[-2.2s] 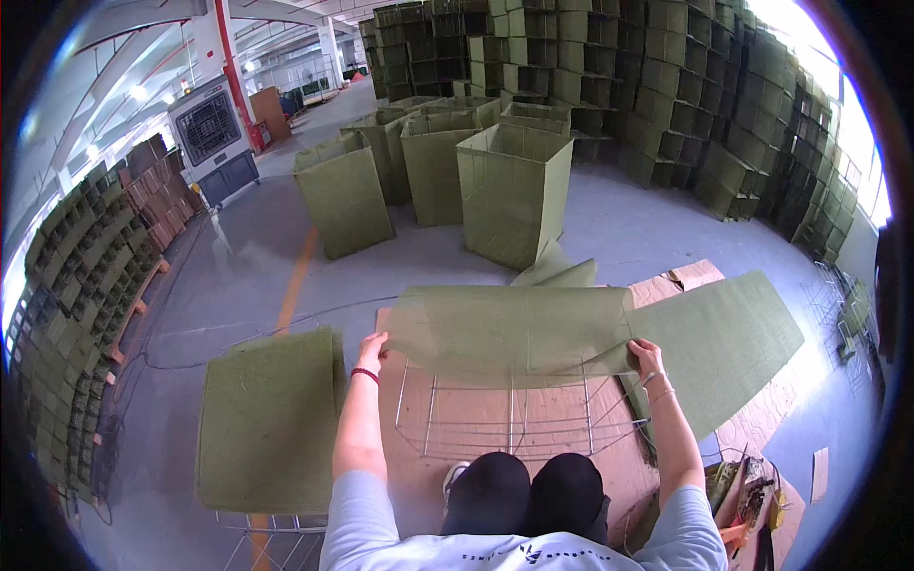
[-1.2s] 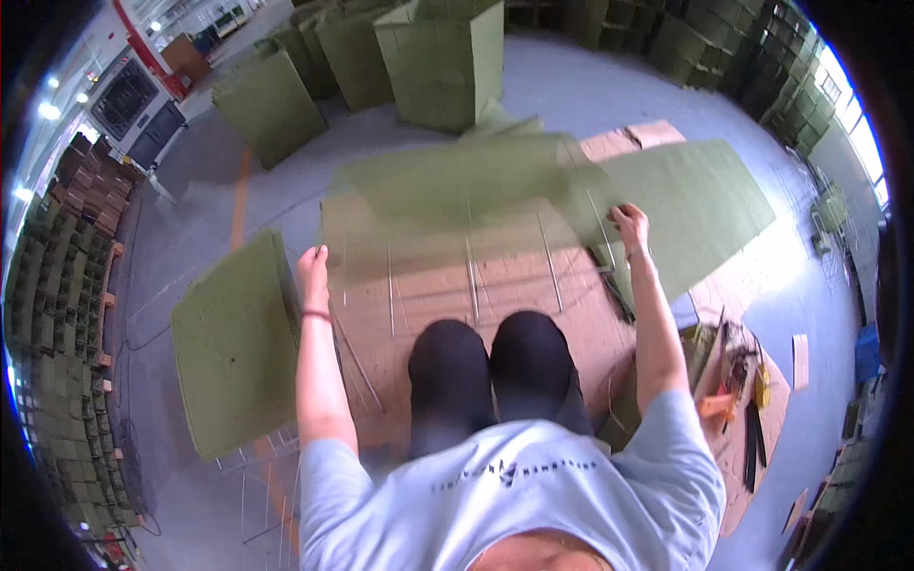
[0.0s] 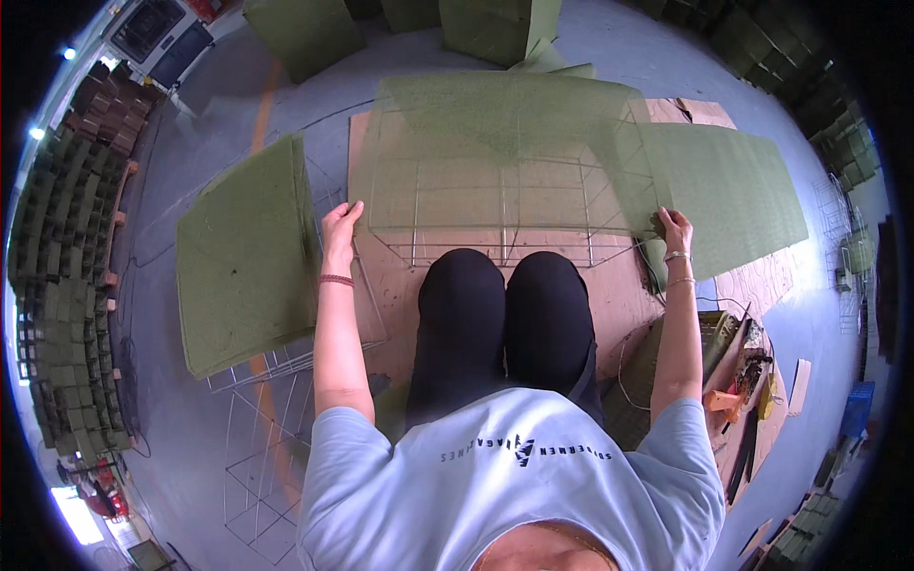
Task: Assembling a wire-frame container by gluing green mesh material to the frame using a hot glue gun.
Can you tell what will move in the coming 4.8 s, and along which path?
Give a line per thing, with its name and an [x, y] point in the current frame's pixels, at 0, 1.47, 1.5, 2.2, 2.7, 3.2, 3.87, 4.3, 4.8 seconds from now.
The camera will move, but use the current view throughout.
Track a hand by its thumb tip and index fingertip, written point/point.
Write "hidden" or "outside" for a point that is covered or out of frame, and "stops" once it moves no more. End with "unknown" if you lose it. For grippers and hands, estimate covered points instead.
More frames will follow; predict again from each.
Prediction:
green mesh sheet: [507, 154] [513, 153] [509, 150] [507, 152] [526, 152] [525, 156] [497, 145] [498, 151] [496, 172]
left hand: [362, 202]/[363, 204] [357, 227]/[356, 223] [358, 227]/[358, 222] [360, 231]/[356, 223] [348, 235]/[345, 228] [348, 237]/[345, 230] [329, 133]/[330, 135] [373, 108]/[376, 105] [364, 101]/[372, 104]
right hand: [660, 208]/[659, 212] [661, 233]/[660, 230] [663, 234]/[662, 231] [663, 235]/[665, 233] [659, 230]/[660, 229] [558, 210]/[563, 177] [538, 237]/[537, 196] [542, 247]/[540, 209] unknown

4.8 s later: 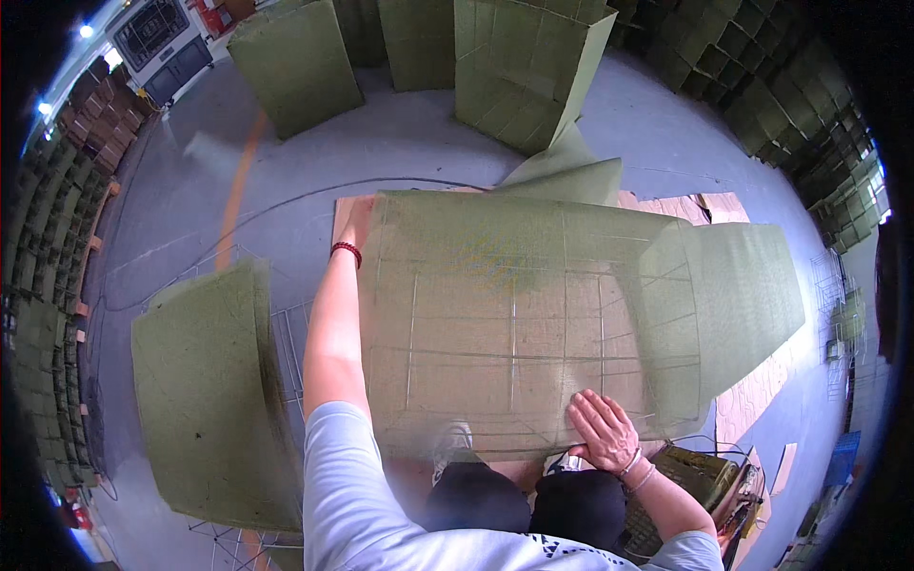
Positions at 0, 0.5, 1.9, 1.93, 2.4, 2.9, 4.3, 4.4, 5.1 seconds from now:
green mesh sheet: [526, 314] [523, 322] [583, 344] [584, 345] [584, 351] [576, 342] [572, 334] [574, 335] [586, 350]
left hand: [376, 198]/[385, 201] [355, 208]/[369, 206] [497, 429]/[505, 388] stops

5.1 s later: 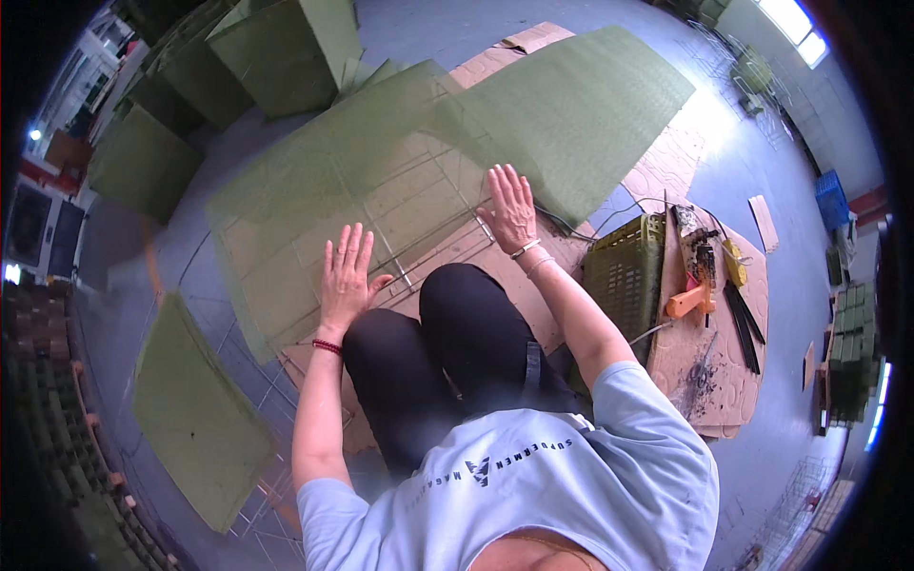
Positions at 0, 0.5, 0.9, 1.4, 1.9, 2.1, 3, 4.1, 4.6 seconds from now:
green mesh sheet: [360, 193] [366, 182] [363, 185] [359, 188] [361, 191] [366, 190] [347, 192] [340, 173] [341, 173]
orange hot glue gun: [697, 288] [697, 288] [696, 290] [724, 310] [640, 247] [604, 265] [489, 269] [446, 247] [453, 244]
right hand: [480, 211]/[494, 171] [643, 263]/[673, 254] [685, 284]/[690, 305] [703, 299]/[709, 299] [629, 264]/[625, 248] [592, 287]/[587, 265] [491, 303]/[484, 280] [447, 279]/[442, 265] [456, 281]/[449, 268]

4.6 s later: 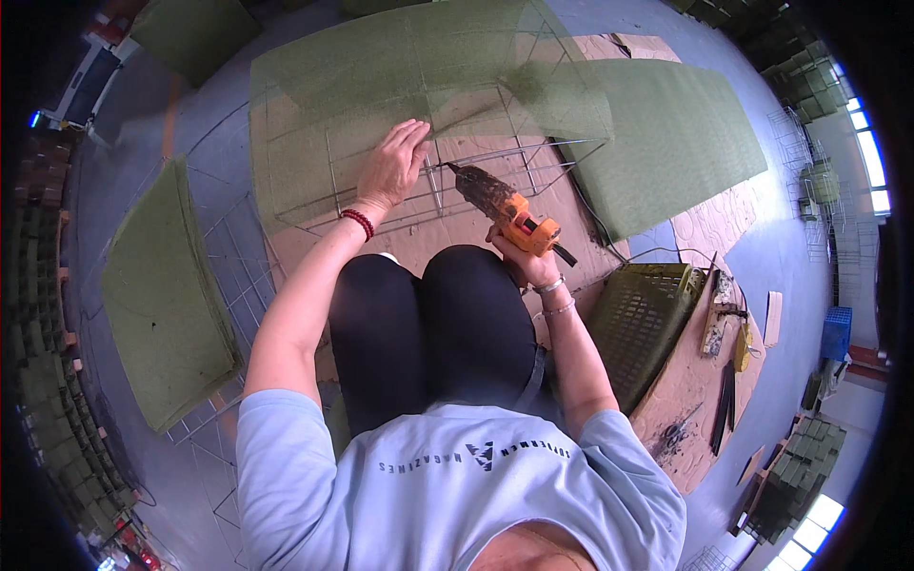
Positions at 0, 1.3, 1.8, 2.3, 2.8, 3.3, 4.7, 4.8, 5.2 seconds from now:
orange hot glue gun: [511, 214] [517, 212] [508, 211] [526, 215] [531, 214] [528, 211] [539, 213] [546, 212] [556, 214]
right hand: [495, 252]/[494, 237] [499, 242]/[501, 231] [492, 246]/[495, 240] [506, 242]/[507, 234] [512, 239]/[513, 232] [508, 237]/[510, 233] [516, 237]/[518, 233] [522, 236]/[526, 230] [531, 235]/[536, 227]

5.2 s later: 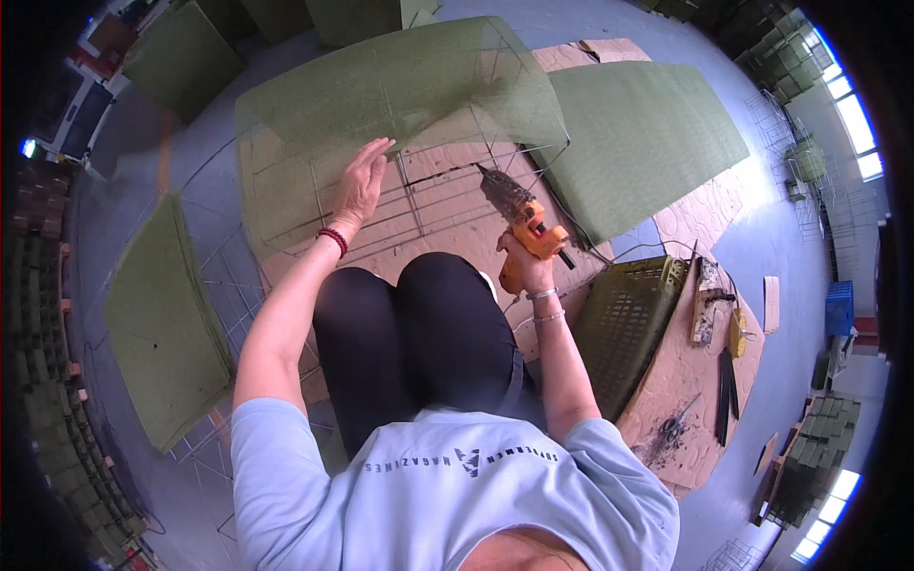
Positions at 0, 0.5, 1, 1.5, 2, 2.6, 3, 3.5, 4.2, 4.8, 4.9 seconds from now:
green mesh sheet: [388, 108] [390, 106] [388, 101] [384, 100] [385, 97] [377, 96] stops
orange hot glue gun: [526, 220] [513, 217] [540, 211] [555, 209] [577, 203] [597, 196] [595, 197] [592, 196] [577, 200] [566, 204] [557, 204]
left hand: [385, 156]/[390, 141] [392, 161]/[395, 146] [400, 147]/[394, 151] [389, 133]/[377, 156] [380, 126]/[367, 159] stops
right hand: [504, 242]/[508, 234] [493, 243]/[495, 237] [520, 230]/[521, 227] [535, 223]/[538, 219] [556, 214]/[558, 213] [576, 202]/[580, 204] [577, 204]/[579, 202] [573, 205]/[571, 207] [558, 211]/[559, 211] [545, 216]/[543, 215] [538, 218]/[538, 219]

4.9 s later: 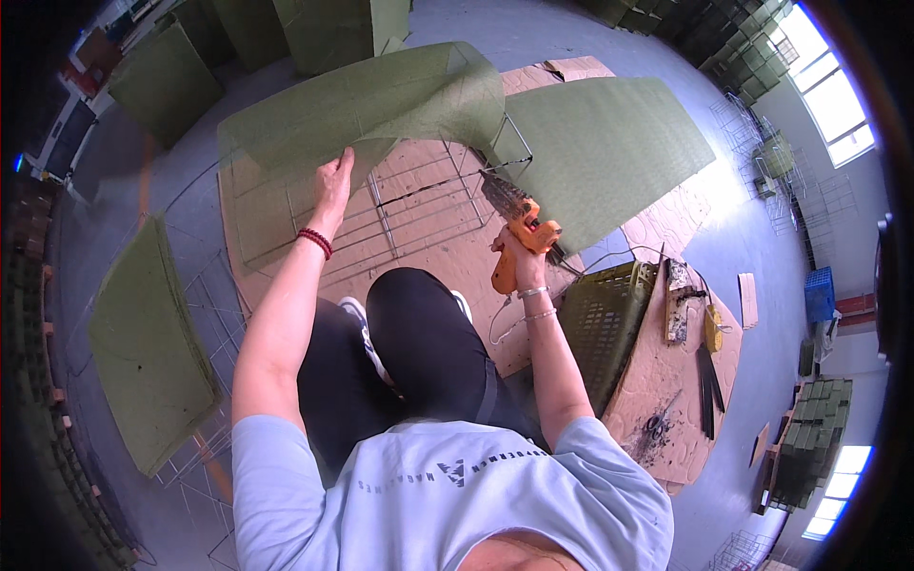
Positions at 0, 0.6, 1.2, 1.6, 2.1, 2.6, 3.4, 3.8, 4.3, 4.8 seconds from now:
orange hot glue gun: [523, 218] [525, 222] [512, 223] [512, 224] [515, 225] [527, 225] [509, 228] [460, 233] [444, 232] [446, 233]
right hand: [505, 233]/[505, 234] [504, 236]/[504, 237] [493, 241]/[494, 237] [491, 242]/[493, 239] [493, 240]/[493, 239] [508, 234]/[509, 234] [490, 246]/[490, 244] [450, 260]/[450, 260] [436, 259]/[434, 260] [437, 262]/[438, 261]

